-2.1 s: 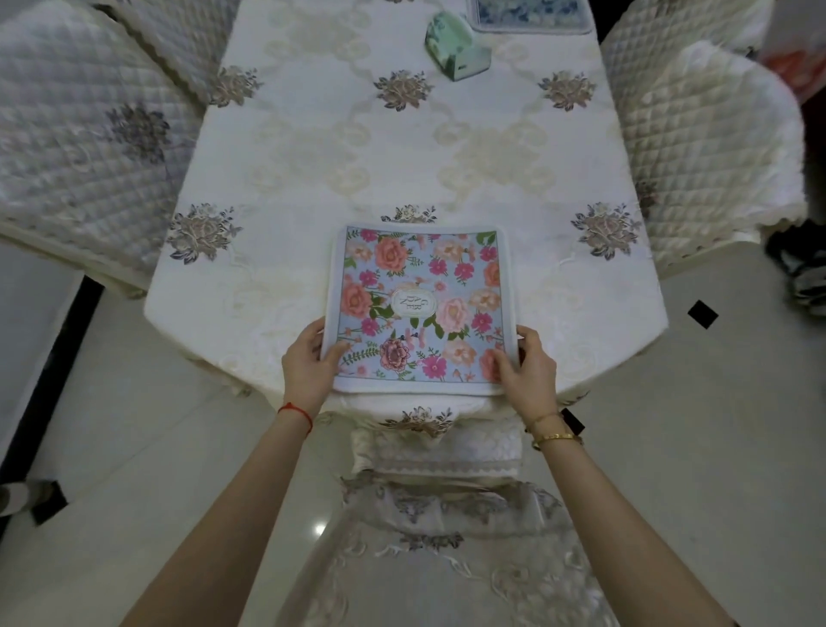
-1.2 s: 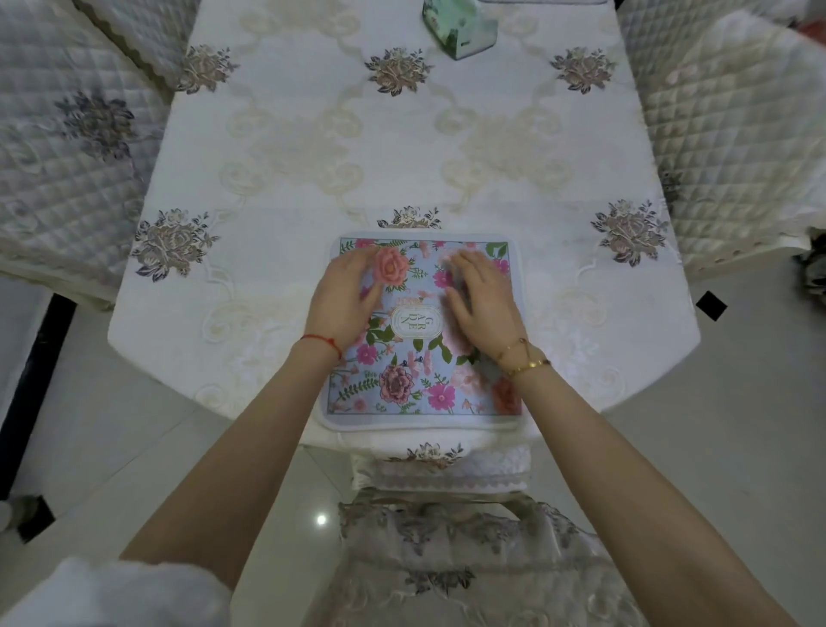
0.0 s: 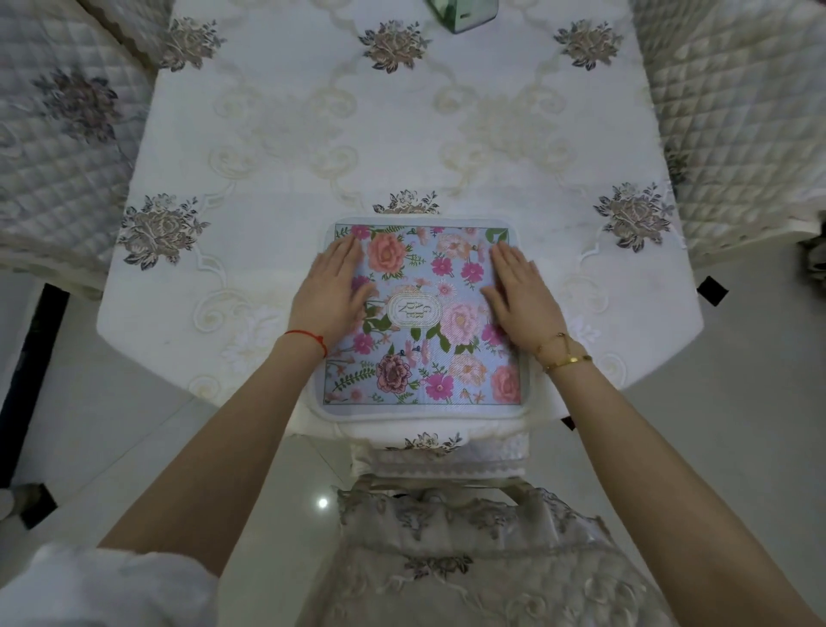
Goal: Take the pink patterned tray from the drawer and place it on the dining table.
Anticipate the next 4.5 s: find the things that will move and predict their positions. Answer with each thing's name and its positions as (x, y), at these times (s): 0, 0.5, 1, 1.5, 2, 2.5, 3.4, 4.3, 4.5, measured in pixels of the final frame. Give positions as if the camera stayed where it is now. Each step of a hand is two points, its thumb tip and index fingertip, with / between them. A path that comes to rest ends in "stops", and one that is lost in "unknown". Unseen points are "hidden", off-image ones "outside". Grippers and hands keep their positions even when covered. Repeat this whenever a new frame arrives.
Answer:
left hand: (373, 279)/(355, 238) (389, 350)/(378, 303) (397, 409)/(386, 357) (362, 394)/(347, 345) (379, 359)/(362, 310) (399, 276)/(389, 233) (406, 259)/(398, 216) (375, 311)/(359, 263) (350, 325)/(331, 278)
right hand: (484, 285)/(497, 246) (444, 347)/(450, 304) (425, 403)/(436, 352) (495, 386)/(504, 343) (468, 353)/(476, 310) (412, 263)/(420, 224) (414, 265)/(421, 222) (451, 316)/(462, 270) (489, 321)/(506, 277)

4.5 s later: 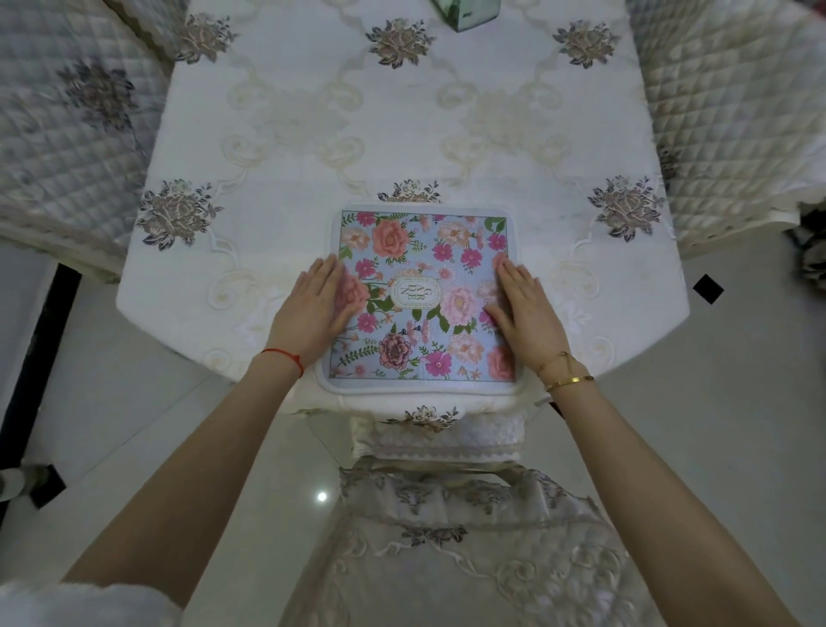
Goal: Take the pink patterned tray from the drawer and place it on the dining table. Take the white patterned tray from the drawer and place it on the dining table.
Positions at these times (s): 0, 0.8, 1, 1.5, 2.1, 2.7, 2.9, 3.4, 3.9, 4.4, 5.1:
left hand: (355, 303)/(338, 260) (368, 370)/(350, 323) (397, 374)/(383, 327) (371, 375)/(354, 329) (376, 267)/(360, 226) (353, 330)/(347, 289) (361, 363)/(358, 323) (511, 511)/(516, 469) outside outside outside
right hand: (486, 302)/(502, 261) (486, 369)/(504, 322) (424, 374)/(433, 325) (499, 373)/(508, 334) (457, 266)/(475, 227) (503, 324)/(515, 293) (538, 377)/(545, 346) (735, 605)/(747, 569) outside outside outside

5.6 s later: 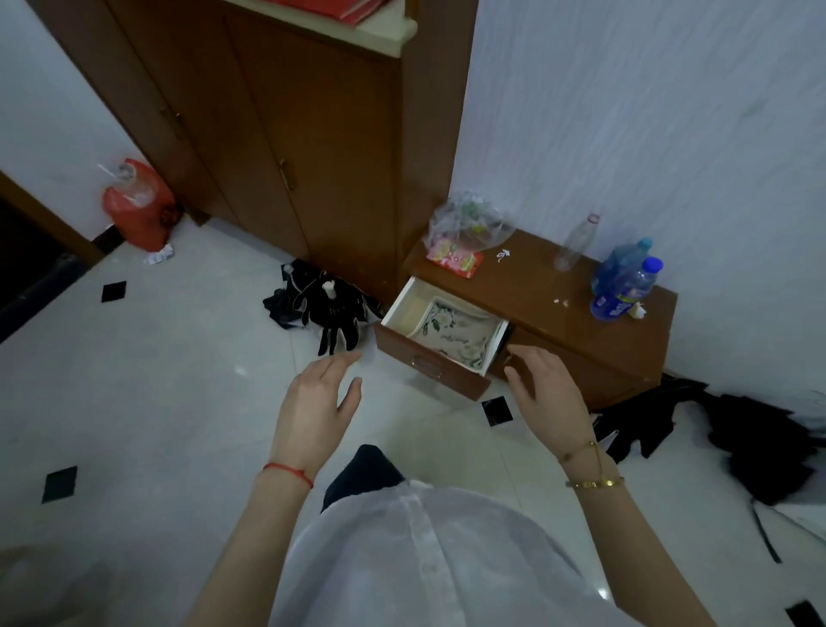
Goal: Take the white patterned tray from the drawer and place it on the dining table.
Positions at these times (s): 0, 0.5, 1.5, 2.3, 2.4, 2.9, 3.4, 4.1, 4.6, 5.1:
white floral tray: (456, 334) (456, 334) (452, 333) (449, 333) (447, 334) (439, 306) (437, 242) (396, 246) (244, 376) outside
left hand: (356, 380)/(355, 358) (350, 248)/(358, 236) (417, 325)/(418, 321) (412, 327)/(413, 322) (410, 327)/(411, 320) (386, 301)/(394, 291) (371, 241)/(381, 222) (329, 277)/(329, 250) (211, 473)/(178, 453) outside
right hand: (510, 371)/(512, 351) (482, 286)/(487, 283) (479, 353)/(488, 346) (480, 358)/(487, 347) (480, 359)/(484, 347) (478, 345)/(485, 333) (480, 289)/(493, 276) (461, 276)/(466, 254) (336, 342)/(320, 320) outside

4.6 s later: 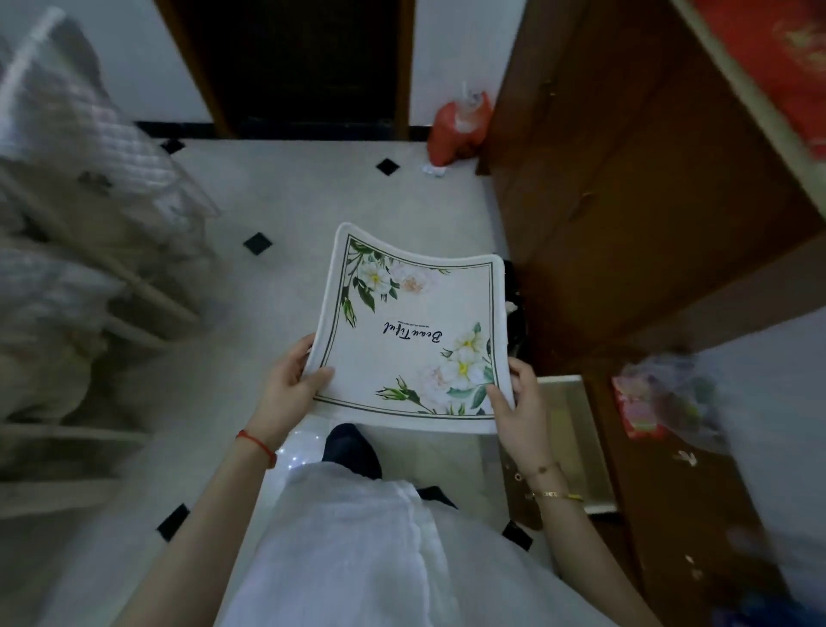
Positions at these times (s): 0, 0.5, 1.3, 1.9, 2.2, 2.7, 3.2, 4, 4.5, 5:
white floral tray: (412, 334) (135, 257) outside outside outside outside outside stops
left hand: (332, 369)/(332, 335) (43, 335)/(19, 296) outside outside outside outside outside outside outside outside
right hand: (489, 388)/(498, 361) (234, 262)/(223, 235) outside outside outside outside outside outside outside outside

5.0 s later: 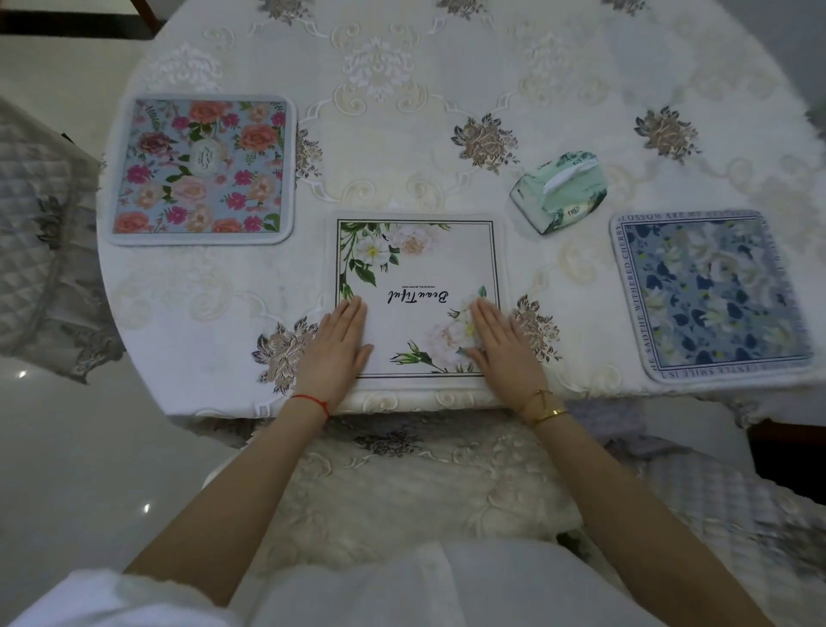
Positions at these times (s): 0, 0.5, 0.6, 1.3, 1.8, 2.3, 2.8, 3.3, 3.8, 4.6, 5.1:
left hand: (368, 343)/(359, 303) (387, 375)/(376, 327) (388, 374)/(374, 327) (368, 327)/(361, 284) (350, 324)/(340, 284) (388, 248)/(387, 217) (355, 261)/(336, 229) (375, 310)/(367, 270) (377, 344)/(366, 302) (381, 370)/(369, 326) (357, 377)/(346, 334)
right hand: (468, 346)/(478, 307) (450, 367)/(465, 320) (448, 373)/(466, 325) (448, 315)/(454, 277) (486, 314)/(495, 280) (407, 248)/(409, 218) (480, 258)/(491, 228) (452, 311)/(462, 273) (450, 346)/(461, 303) (450, 374)/(457, 329) (486, 374)/(495, 332)

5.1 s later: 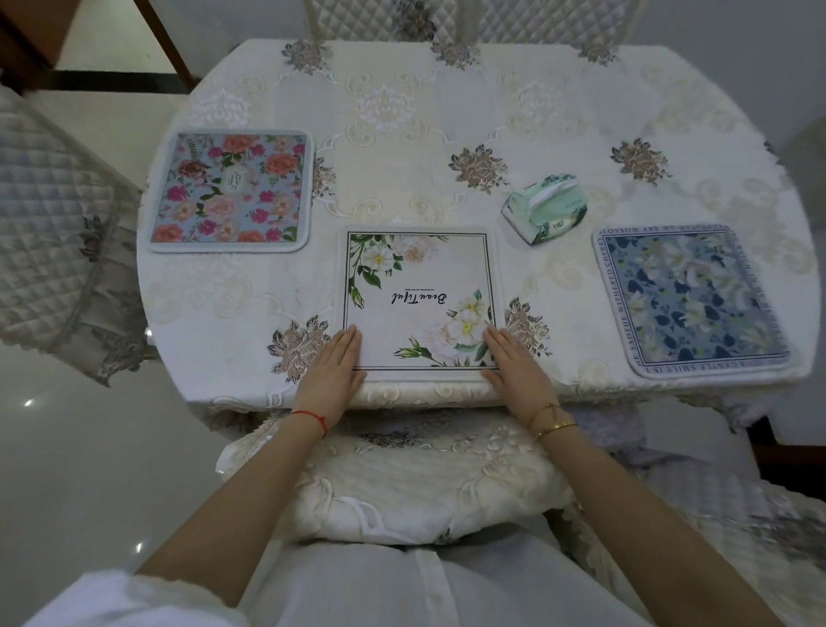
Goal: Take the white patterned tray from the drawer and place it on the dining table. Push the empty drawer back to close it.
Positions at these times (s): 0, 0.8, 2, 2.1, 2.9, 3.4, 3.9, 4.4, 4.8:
left hand: (362, 368)/(353, 329) (334, 415)/(330, 383) outside outside outside unknown
right hand: (481, 367)/(488, 329) (499, 394)/(500, 363) outside outside outside unknown

